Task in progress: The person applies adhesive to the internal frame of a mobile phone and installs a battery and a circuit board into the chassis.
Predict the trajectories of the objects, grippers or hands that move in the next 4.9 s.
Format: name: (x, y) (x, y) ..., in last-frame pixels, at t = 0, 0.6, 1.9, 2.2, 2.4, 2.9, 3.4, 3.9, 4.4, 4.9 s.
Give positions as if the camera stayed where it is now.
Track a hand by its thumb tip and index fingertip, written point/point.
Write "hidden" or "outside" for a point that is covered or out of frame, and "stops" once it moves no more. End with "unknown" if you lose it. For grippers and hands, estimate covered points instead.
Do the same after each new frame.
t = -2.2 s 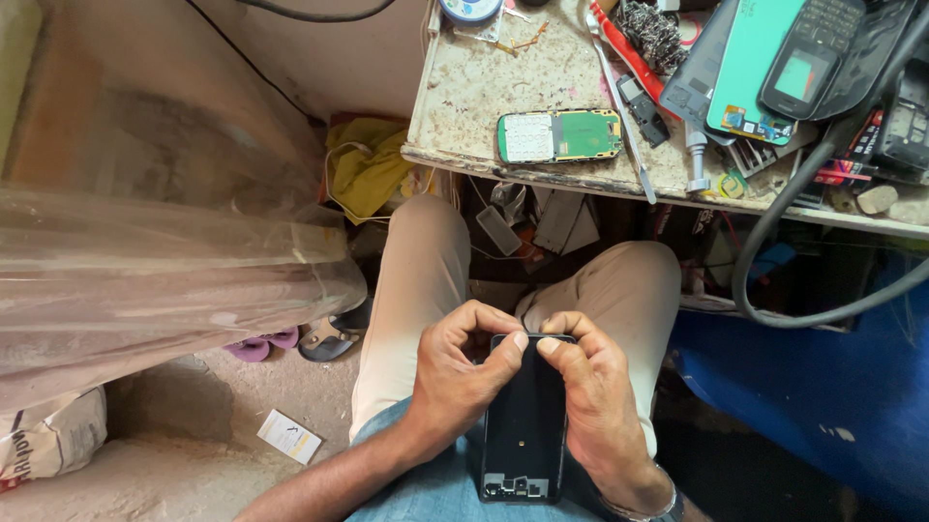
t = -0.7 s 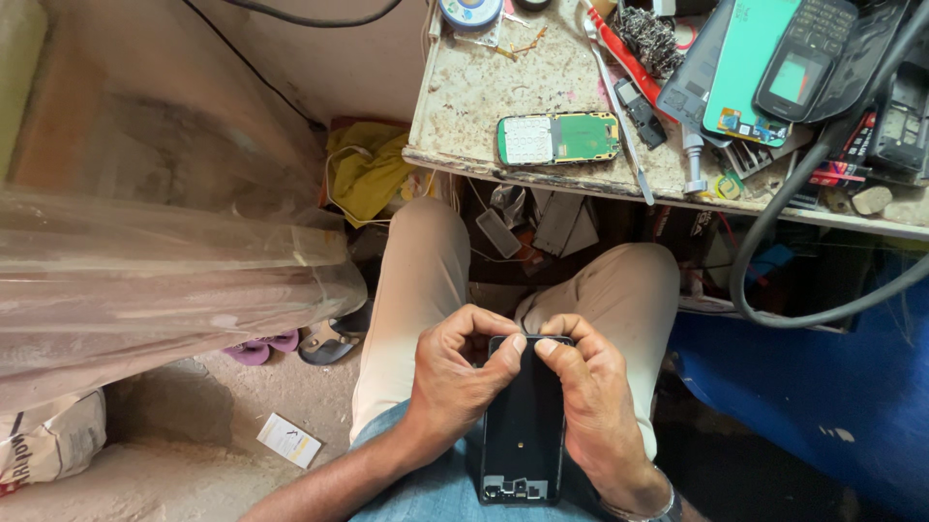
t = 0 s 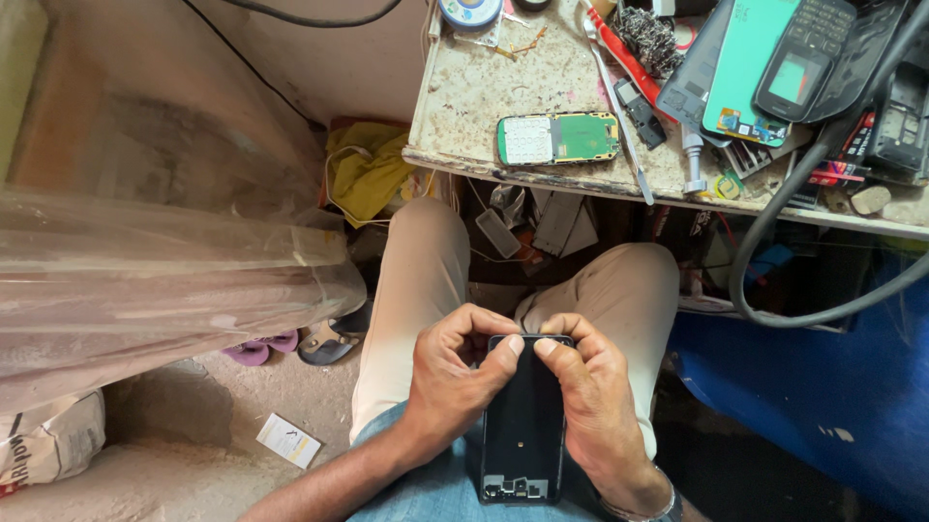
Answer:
black smartphone frame: (523, 418) (523, 420) (524, 419) (526, 418) (526, 416) (518, 414) (518, 414) (510, 409) (508, 260) (542, 178)
black and red adhesive tube: (853, 148) (853, 148) (853, 148) (853, 148) (853, 148) (853, 148) (853, 148) (853, 148) (853, 148) (868, 166)
left hand: (516, 344)/(513, 338) (508, 348)/(511, 339) (516, 345)/(514, 337) (514, 347)/(513, 335) (513, 348)/(512, 334) (500, 334)/(501, 323) (498, 335)/(500, 327) (498, 360)/(502, 340) (475, 209)/(473, 185) (504, 128)/(506, 101)
right hand: (544, 344)/(543, 336) (544, 347)/(542, 337) (543, 347)/(543, 333) (544, 346)/(544, 332) (543, 345)/(542, 330) (607, 318)/(585, 323) (577, 324)/(559, 321) (573, 340)/(558, 331) (846, 178)/(895, 171) (834, 184)/(868, 174)

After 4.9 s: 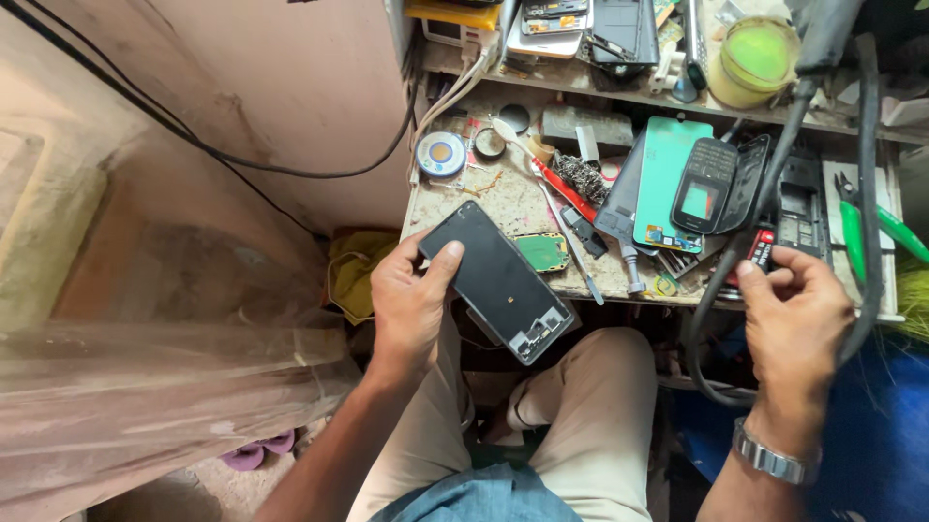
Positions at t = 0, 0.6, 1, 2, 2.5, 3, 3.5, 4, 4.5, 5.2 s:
black smartphone frame: (495, 281) (506, 249) (507, 256) (495, 250) (495, 250) (489, 251) (481, 305) (472, 416) (476, 465) (467, 482)
black and red adhesive tube: (756, 255) (810, 233) (822, 241) (569, 332) (581, 315) (558, 297) (577, 350) (581, 416) (519, 419) (492, 428)
small black tube cap: hidden (854, 185) (861, 200) (536, 201) (409, 201) (402, 215) (392, 232) stops
left hand: (456, 248)/(458, 224) (481, 212)/(437, 171) (485, 221)/(445, 170) (440, 310)/(440, 300) (433, 199)/(419, 192) (449, 210)/(431, 184) (445, 264)/(440, 217) (444, 374)/(455, 336) (456, 437)/(460, 370) (446, 443)/(463, 387)
right hand: (745, 265)/(771, 254) (798, 254)/(830, 244) (814, 263)/(828, 258) (581, 350)/(575, 340) (578, 327)/(581, 315) (552, 313)/(556, 297) (572, 369)/(570, 350) (589, 429)/(581, 414) (524, 431)/(518, 411) (498, 439)/(502, 419)

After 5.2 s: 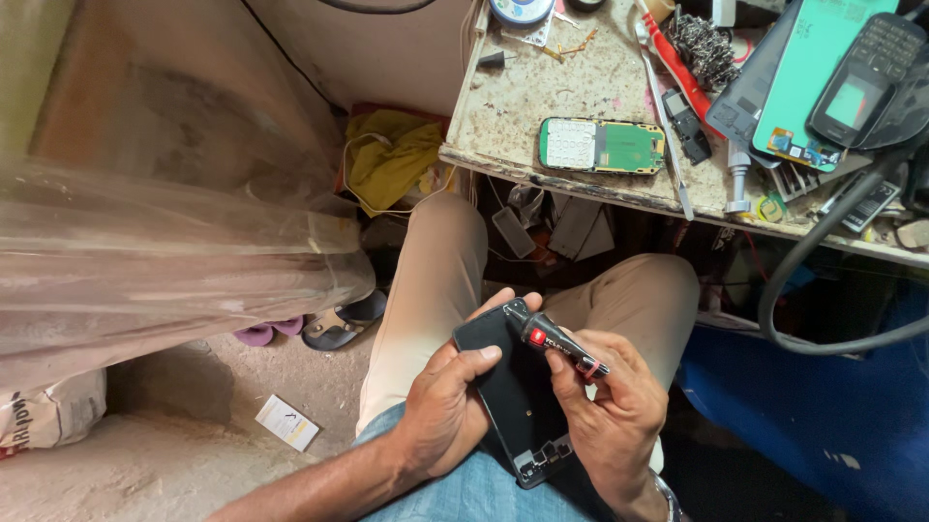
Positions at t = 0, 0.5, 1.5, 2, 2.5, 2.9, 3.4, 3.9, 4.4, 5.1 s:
black smartphone frame: (517, 394) (516, 392) (520, 390) (521, 389) (522, 389) (522, 388) (517, 385) (512, 381) (508, 365) (507, 351)
black and red adhesive tube: (557, 342) (551, 341) (557, 340) (564, 339) (568, 339) (567, 343) (565, 349) (569, 361) (579, 374) (598, 394)
left hand: (491, 352)/(510, 297) (492, 355)/(510, 292) (496, 352)/(514, 294) (496, 352)/(514, 294) (496, 354)/(515, 294) (498, 355)/(513, 292) (496, 354)/(508, 291) (492, 350)/(501, 283) (479, 336)/(486, 265) (473, 327)/(477, 251)
right hand: (549, 355)/(556, 335) (544, 356)/(551, 333) (549, 354)/(558, 334) (554, 355)/(563, 334) (557, 353)/(566, 335) (555, 353)/(573, 330) (555, 356)/(570, 335) (561, 366)/(576, 345) (571, 377)/(587, 357) (590, 392)/(606, 380)

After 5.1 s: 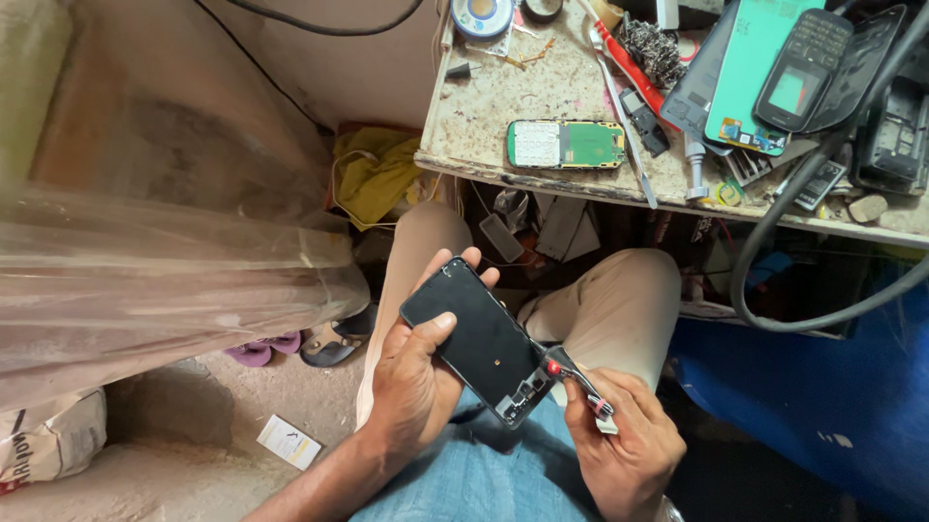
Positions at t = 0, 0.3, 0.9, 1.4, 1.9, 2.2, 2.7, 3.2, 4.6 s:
black and red adhesive tube: (575, 380) (583, 388) (598, 401) (595, 362) (543, 329) (540, 329) (544, 332) (572, 341) (492, 296)
left hand: (450, 322)/(451, 250) (445, 320)/(444, 249) (440, 317)/(435, 246) (447, 321)/(446, 251) (448, 327)/(447, 256) (448, 328)/(445, 257) (449, 328)/(446, 257) (439, 323)/(443, 254) (387, 263)/(483, 245)
right hand: (567, 379)/(582, 366) (577, 386)/(592, 376) (593, 402)/(604, 391) (585, 370)/(590, 356) (532, 342)/(541, 321) (529, 338)/(540, 321) (532, 343)/(542, 325) (561, 355)/(563, 337) (482, 306)/(486, 297)

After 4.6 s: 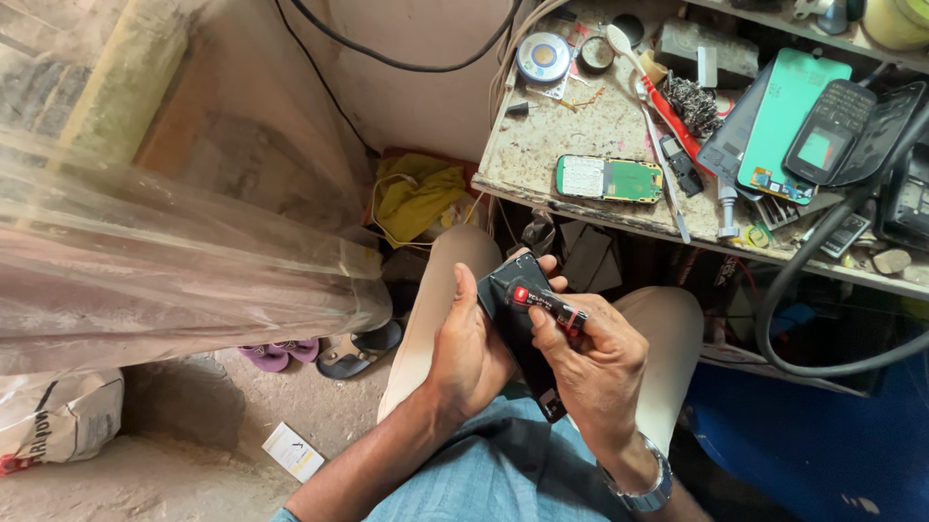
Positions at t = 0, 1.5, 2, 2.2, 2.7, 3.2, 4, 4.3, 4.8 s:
black and red adhesive tube: (546, 304) (540, 311) (535, 313) (534, 313) (533, 316) (544, 314) (536, 323) stops
right hand: (537, 313)/(540, 305) (529, 319)/(534, 307) (525, 322)/(530, 306) (524, 322)/(529, 309) (524, 326)/(527, 313) (532, 327)/(537, 310) stops

